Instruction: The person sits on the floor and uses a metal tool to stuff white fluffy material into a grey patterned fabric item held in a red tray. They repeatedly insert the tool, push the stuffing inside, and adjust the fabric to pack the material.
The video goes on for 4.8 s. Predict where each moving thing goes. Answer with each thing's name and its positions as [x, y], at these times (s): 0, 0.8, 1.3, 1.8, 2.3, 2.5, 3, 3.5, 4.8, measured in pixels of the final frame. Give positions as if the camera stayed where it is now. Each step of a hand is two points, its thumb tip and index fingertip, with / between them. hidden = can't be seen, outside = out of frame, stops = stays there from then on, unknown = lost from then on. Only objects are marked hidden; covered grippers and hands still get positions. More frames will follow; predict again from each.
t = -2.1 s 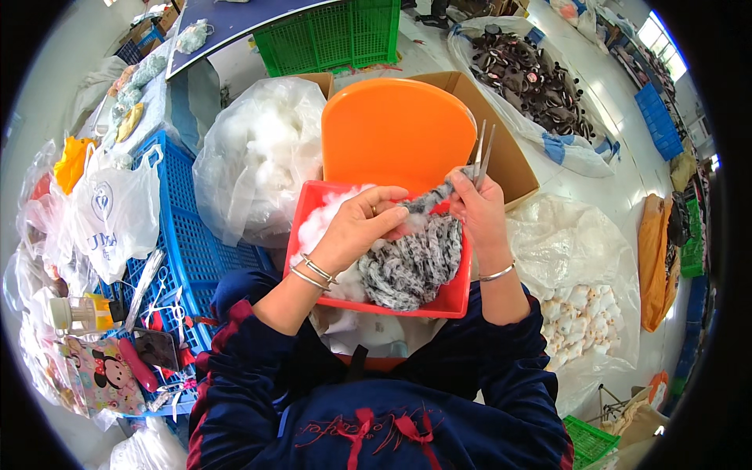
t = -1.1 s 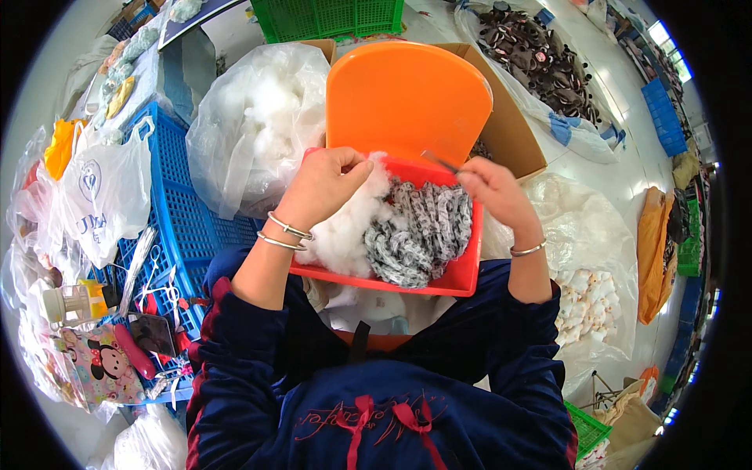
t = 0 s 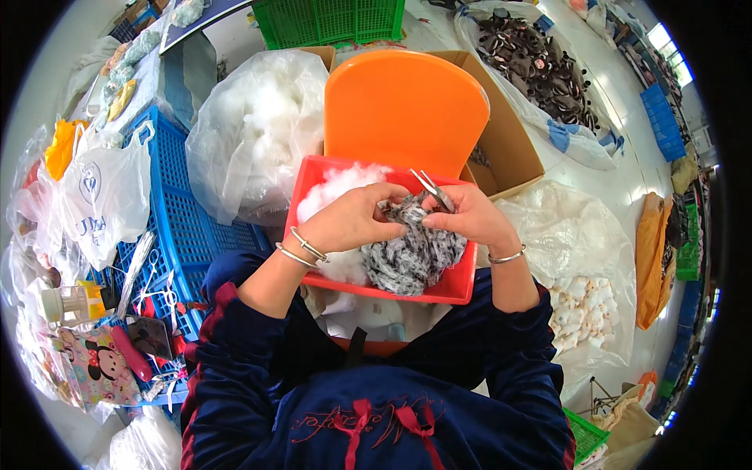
metal tweezers: [434, 192] [440, 165] [427, 159] [431, 158] [442, 166] [426, 177] [424, 165] [412, 178] [412, 187]
grey furry fabric tube: [405, 211] [403, 175] [378, 156] [387, 159] [404, 177] [375, 143] [378, 158] [363, 148] [365, 157]
left hand: [399, 230]/[406, 199] [408, 193]/[402, 199] [382, 167]/[387, 175] [383, 171]/[387, 175] [390, 178]/[391, 201] [389, 170]/[392, 187] [392, 181]/[398, 184] [378, 163]/[384, 166] [380, 172]/[370, 188]
right hand: [427, 224]/[423, 216] [422, 191]/[416, 185] [415, 193]/[410, 181] [416, 187]/[407, 172] [418, 184]/[414, 167] [416, 189]/[410, 169] [414, 185]/[409, 183] [429, 190]/[431, 187] [432, 199]/[437, 198]

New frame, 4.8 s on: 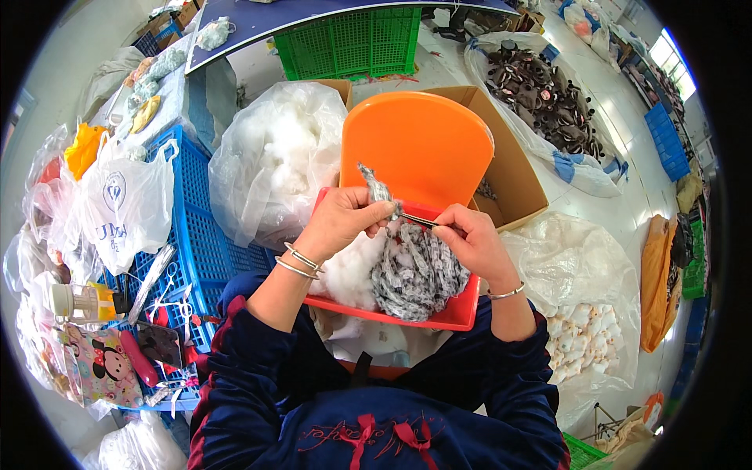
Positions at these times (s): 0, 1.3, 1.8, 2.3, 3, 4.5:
metal tweezers: [421, 220] [416, 216] [415, 217] [416, 217] [407, 216] [388, 213]
grey furry fabric tube: [378, 192] [373, 176] [374, 178] [374, 176] [385, 187] [364, 163]
left hand: [392, 206]/[382, 220] [383, 198]/[388, 204] [384, 203]/[387, 206] [385, 204]/[379, 213] [394, 197]/[393, 214] [366, 177]/[389, 203]
right hand: [439, 231]/[443, 231] [432, 228]/[437, 229] [431, 230]/[437, 231] [433, 230]/[438, 230] [415, 230]/[416, 233] [395, 228]/[398, 232]

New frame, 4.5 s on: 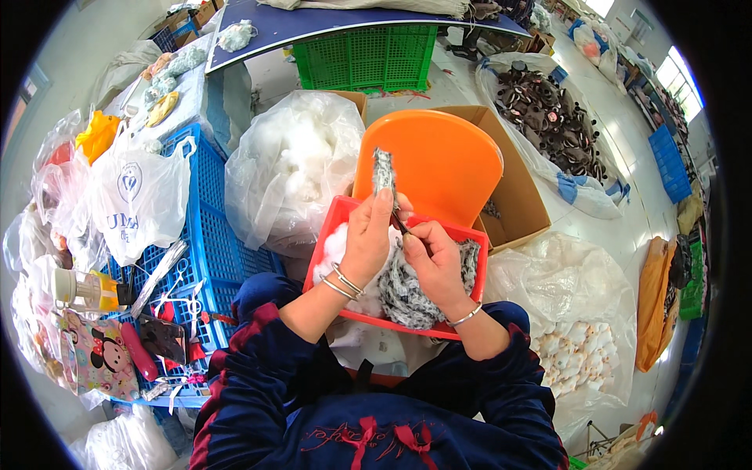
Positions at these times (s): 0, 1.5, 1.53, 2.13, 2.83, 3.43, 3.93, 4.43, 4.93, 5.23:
metal tweezers: [401, 224] [406, 222] [407, 221] [410, 226] [412, 226] [417, 223] [375, 260] [411, 241] [447, 219] [437, 225]
grey furry fabric tube: [383, 176] [379, 173] [378, 171] [389, 194] [384, 179] [387, 190] [323, 154] [352, 165] [402, 203] [392, 196]
clump of white stuffing: [341, 253] [341, 253] [341, 253] [341, 253] [341, 253] [341, 253] [341, 253] [357, 258] [378, 271] [377, 268]
left hand: [384, 189]/[404, 215] [390, 198]/[409, 197] [390, 198]/[409, 198] [397, 201]/[411, 212] [402, 206]/[408, 215] [401, 205]/[397, 220] [339, 160]/[340, 172] [364, 178]/[364, 189] [411, 229]/[415, 230] [399, 219]/[396, 222]
right hand: [407, 240]/[410, 243] [414, 238]/[416, 242] [414, 238]/[416, 243] [414, 237]/[413, 239] [416, 234]/[415, 237] [421, 233]/[422, 233] [384, 280]/[385, 257] [406, 259]/[405, 258] [454, 224]/[446, 220] [447, 237]/[450, 232]

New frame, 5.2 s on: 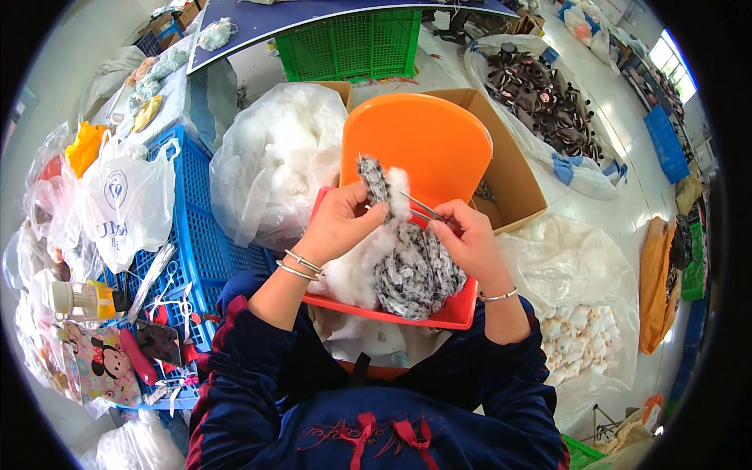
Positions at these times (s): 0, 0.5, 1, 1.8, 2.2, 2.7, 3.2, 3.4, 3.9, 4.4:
metal tweezers: [424, 211] [426, 216] [415, 221] [415, 223] [423, 215] [433, 205] [442, 195] [436, 199] [448, 188] [490, 173]
grey furry fabric tube: [375, 183] [351, 166] [360, 176] [374, 191] [390, 199] [390, 203] [404, 215] [410, 220] [419, 216] [450, 205]
left hand: [384, 207]/[381, 210] [365, 184]/[363, 195] [385, 193]/[383, 205] [395, 199]/[389, 213] [393, 197]/[396, 204] [399, 209]/[403, 212] [408, 226]/[411, 233] [412, 237]/[414, 243] [415, 224]/[412, 248] [425, 239]/[429, 226]
right hand: [436, 223]/[439, 217] [435, 225]/[440, 227] [419, 229]/[423, 232] [418, 227]/[421, 232] [421, 224]/[422, 229] [408, 227]/[410, 231] [424, 219]/[424, 211] [420, 223]/[415, 218] [431, 208]/[427, 209] [469, 190]/[466, 193]

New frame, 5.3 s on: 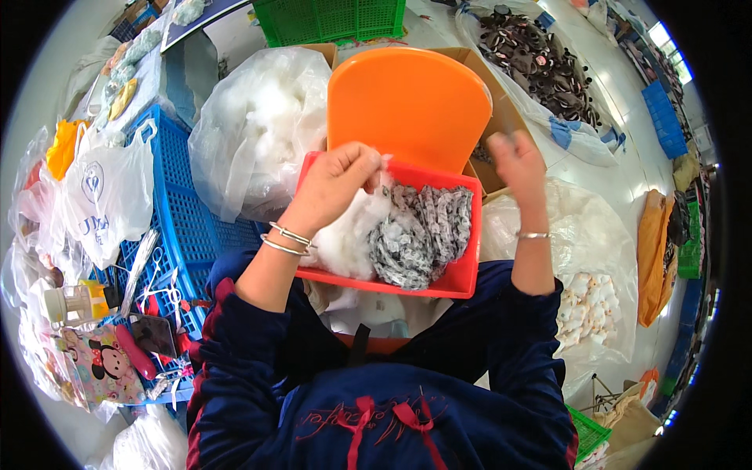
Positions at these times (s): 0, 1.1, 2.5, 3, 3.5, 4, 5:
metal tweezers: [512, 143] [435, 175] [404, 174] [407, 175] [408, 175] [406, 180] [389, 173]
grey furry fabric tube: hidden [404, 180] [362, 140] [367, 139] [364, 139] [369, 151] [370, 130]
clump of white stuffing: [350, 231] [332, 237] stops
left hand: [377, 157]/[377, 179] [393, 180]/[395, 194] [368, 156]/[372, 158] [373, 160]/[384, 155] [372, 160]/[383, 156] [378, 163]/[377, 172] [375, 151]/[392, 159]
right hand: [491, 142]/[497, 153] [422, 204]/[424, 195] [423, 189]/[427, 190] [427, 188]/[432, 190] [428, 188]/[433, 190] [426, 192]/[432, 194] [399, 186]/[401, 193]

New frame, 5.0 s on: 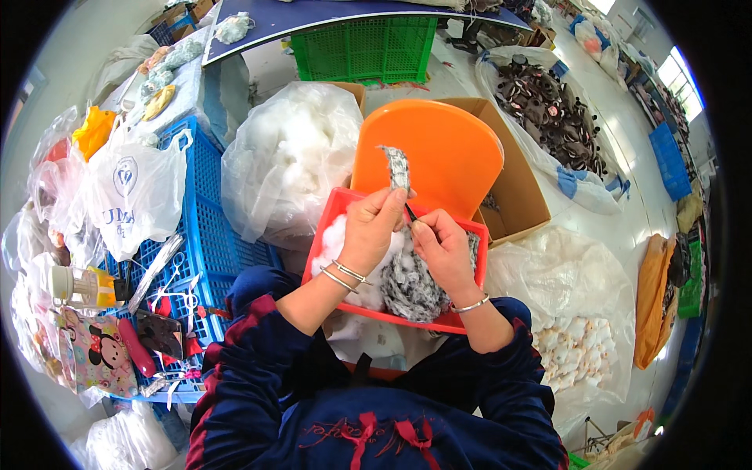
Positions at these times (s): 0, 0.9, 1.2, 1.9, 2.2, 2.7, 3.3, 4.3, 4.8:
metal tweezers: [410, 214] [415, 212] [405, 220] [446, 194] [447, 189] [469, 195] [476, 192] [455, 192] [428, 218]
grey furry fabric tube: [398, 174] [379, 170] [320, 137] [374, 167] [409, 195] [378, 172] [376, 172] [380, 173] [392, 183]
clump of white stuffing: [350, 258] [350, 258] [350, 258] [364, 250] [379, 261] [399, 244] [398, 242] [398, 244] [396, 256]
left hand: [401, 193]/[414, 202] [398, 187]/[394, 207] [346, 149]/[354, 156] [390, 189]/[384, 206] [418, 226]/[416, 236] [386, 186]/[394, 195] [388, 188]/[396, 201] [386, 194]/[391, 209] [396, 208]/[399, 223]
right hand: [418, 227]/[418, 233] [423, 220]/[421, 225] [407, 236]/[410, 227] [431, 212]/[429, 215] [445, 204]/[438, 212] [452, 210]/[453, 204] [463, 216]/[460, 212] [464, 209]/[462, 203] [440, 232]/[440, 230]

